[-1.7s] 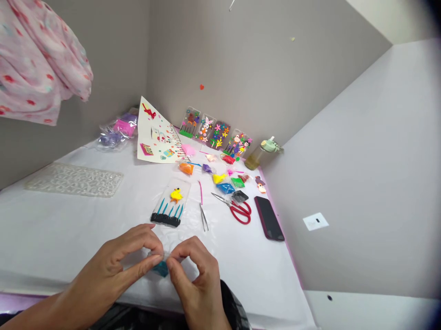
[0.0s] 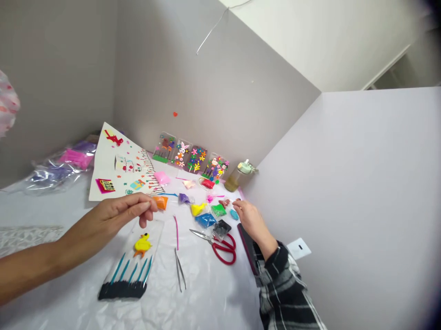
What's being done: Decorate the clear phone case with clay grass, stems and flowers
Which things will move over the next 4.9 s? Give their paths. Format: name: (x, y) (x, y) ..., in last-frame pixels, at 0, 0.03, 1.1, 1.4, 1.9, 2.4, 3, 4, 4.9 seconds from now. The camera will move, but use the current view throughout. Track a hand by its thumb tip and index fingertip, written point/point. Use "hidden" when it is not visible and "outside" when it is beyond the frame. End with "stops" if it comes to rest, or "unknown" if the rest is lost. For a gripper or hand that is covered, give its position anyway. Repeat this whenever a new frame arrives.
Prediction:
small bag of reddish-brown clay: (225, 203) (225, 203) (191, 238) (190, 242) (181, 245) (177, 240) (178, 261) hidden hidden
small bag of pale peach clay: (188, 184) (188, 184) (188, 184) (188, 184) (188, 184) (188, 184) (188, 184) (188, 184) (180, 190)
left hand: (148, 203)/(149, 215) (146, 199)/(149, 212) (165, 231)/(166, 233) (164, 232)/(165, 239) (167, 230)/(160, 235) (169, 231)/(163, 243) (168, 243)/(156, 256) (140, 178)/(139, 188) (153, 199)/(157, 201)
right hand: (230, 205)/(232, 202) (228, 206)/(230, 202) (176, 237)/(185, 222) (174, 246)/(187, 234) (168, 252)/(181, 242) (167, 242)/(178, 234) (172, 235)/(171, 253) (196, 186)/(198, 181) (176, 191)/(178, 177)

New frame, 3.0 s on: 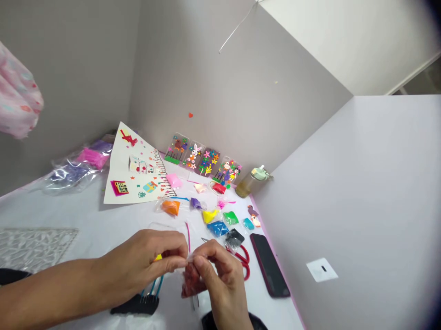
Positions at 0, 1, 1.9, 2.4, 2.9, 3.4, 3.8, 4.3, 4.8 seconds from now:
small bag of reddish-brown clay: (194, 278) hidden hidden (235, 220) stops
small bag of pale peach clay: (200, 188) (200, 188) (200, 201) (196, 240) (187, 242) (188, 240) (195, 237) (197, 242) (195, 247)
left hand: (185, 259)/(172, 272) (157, 184)/(155, 195) (171, 208)/(174, 210) (184, 239)/(171, 244) (187, 261)/(175, 260) (187, 257)/(173, 262) (175, 246)/(166, 247) (179, 230)/(176, 242) (188, 249)/(193, 248)
right hand: (192, 253)/(189, 271) (208, 190)/(209, 185) (194, 200)/(196, 184) (188, 235)/(188, 234) (175, 260)/(172, 268) (191, 251)/(191, 268) (192, 251)/(186, 262) (186, 249)/(192, 238) (182, 253)/(185, 246)

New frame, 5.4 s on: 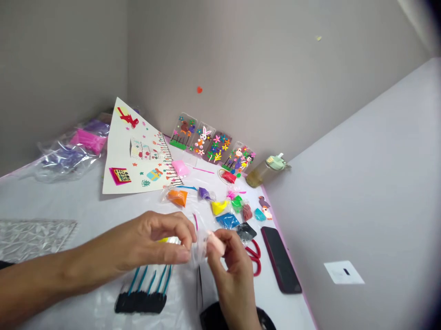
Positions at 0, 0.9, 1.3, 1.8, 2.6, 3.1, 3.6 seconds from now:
small bag of pale peach clay: (211, 245) (212, 252) (208, 254) stops
tiny piece of peach clay: hidden hidden (137, 225) (143, 232) (142, 246) hidden hidden
left hand: (194, 255)/(184, 264) (162, 215)/(142, 235) (153, 230)/(137, 233) (149, 233)/(144, 237) (145, 240)/(134, 256) (149, 248)/(149, 257) (146, 244)/(149, 259)
right hand: (207, 241)/(210, 246) (212, 247)/(207, 239) (207, 249)/(202, 242) stops

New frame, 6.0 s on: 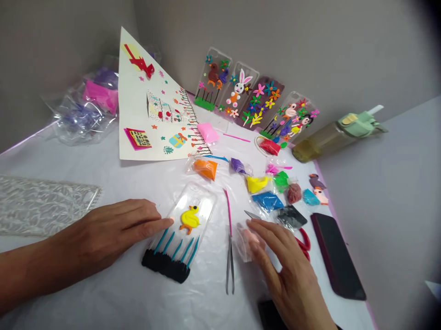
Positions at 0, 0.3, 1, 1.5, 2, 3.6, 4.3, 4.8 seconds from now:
small bag of pale peach clay: (249, 242) (260, 247) (290, 262) stops
pink sculpting tool: (229, 211) (229, 211) (229, 211) (229, 211) (229, 211) (236, 210) (173, 276) (146, 252)
clear phone case with yellow clay duck: (182, 232) (181, 232) (182, 229) (183, 229) (184, 228) (192, 228) stops
tiny piece of peach clay: (172, 221) (172, 221) hidden hidden hidden (182, 219) stops
right hand: (253, 241)/(244, 228) (237, 250)/(224, 231) (220, 241)/(206, 222) (225, 240)/(210, 222) (247, 236)/(229, 223) (245, 236)/(242, 245) (215, 281)/(206, 295) (181, 289)/(172, 307)

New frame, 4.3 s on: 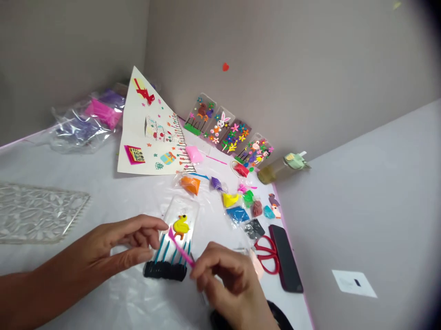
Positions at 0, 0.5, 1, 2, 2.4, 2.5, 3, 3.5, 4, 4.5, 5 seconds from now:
pink sculpting tool: (182, 250) (164, 237) (172, 214) (180, 217) (176, 211) (176, 211) (175, 215) (186, 210) (179, 212) (182, 213) (179, 215)
left hand: (149, 246)/(160, 238) (149, 238)/(149, 253) (145, 240)/(152, 254) (145, 236)/(164, 231) (143, 238)/(162, 240) (146, 236)/(163, 241) (146, 240)/(164, 242) (143, 239)/(164, 240) (144, 244)/(165, 240) (145, 246)/(165, 241) (142, 243)/(165, 241)
right hand: (198, 272)/(191, 283) (175, 273)/(167, 290) (184, 245)/(171, 247) (183, 242)/(171, 247) (180, 237)/(168, 243) (179, 237)/(168, 243) (178, 235)/(167, 245) (193, 237)/(180, 236) (187, 234)/(172, 235) (191, 238)/(177, 232) (189, 237)/(172, 235)

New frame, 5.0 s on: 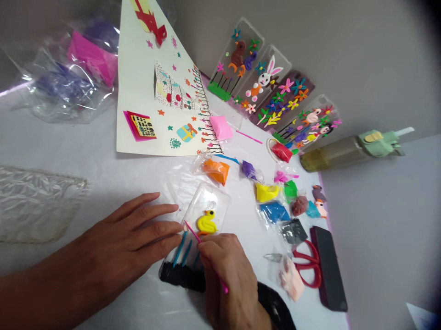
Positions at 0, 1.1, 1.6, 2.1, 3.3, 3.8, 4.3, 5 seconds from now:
pink sculpting tool: (206, 255) (215, 270) (204, 263) (204, 261) (194, 265) (206, 280) (191, 268) hidden
left hand: (155, 243)/(183, 241) (157, 246)/(183, 242) (156, 244)/(183, 243) (159, 247)/(184, 243) (159, 252)/(183, 246) (168, 264)/(187, 249) (169, 265)/(182, 250) (154, 245)/(182, 243)
right hand: (215, 252)/(192, 247) (215, 268)/(194, 261) (210, 264)/(191, 261) (207, 260)/(189, 256) (199, 263)/(179, 257) (207, 265)/(187, 272) (194, 266)/(175, 264) (265, 236)/(247, 218)

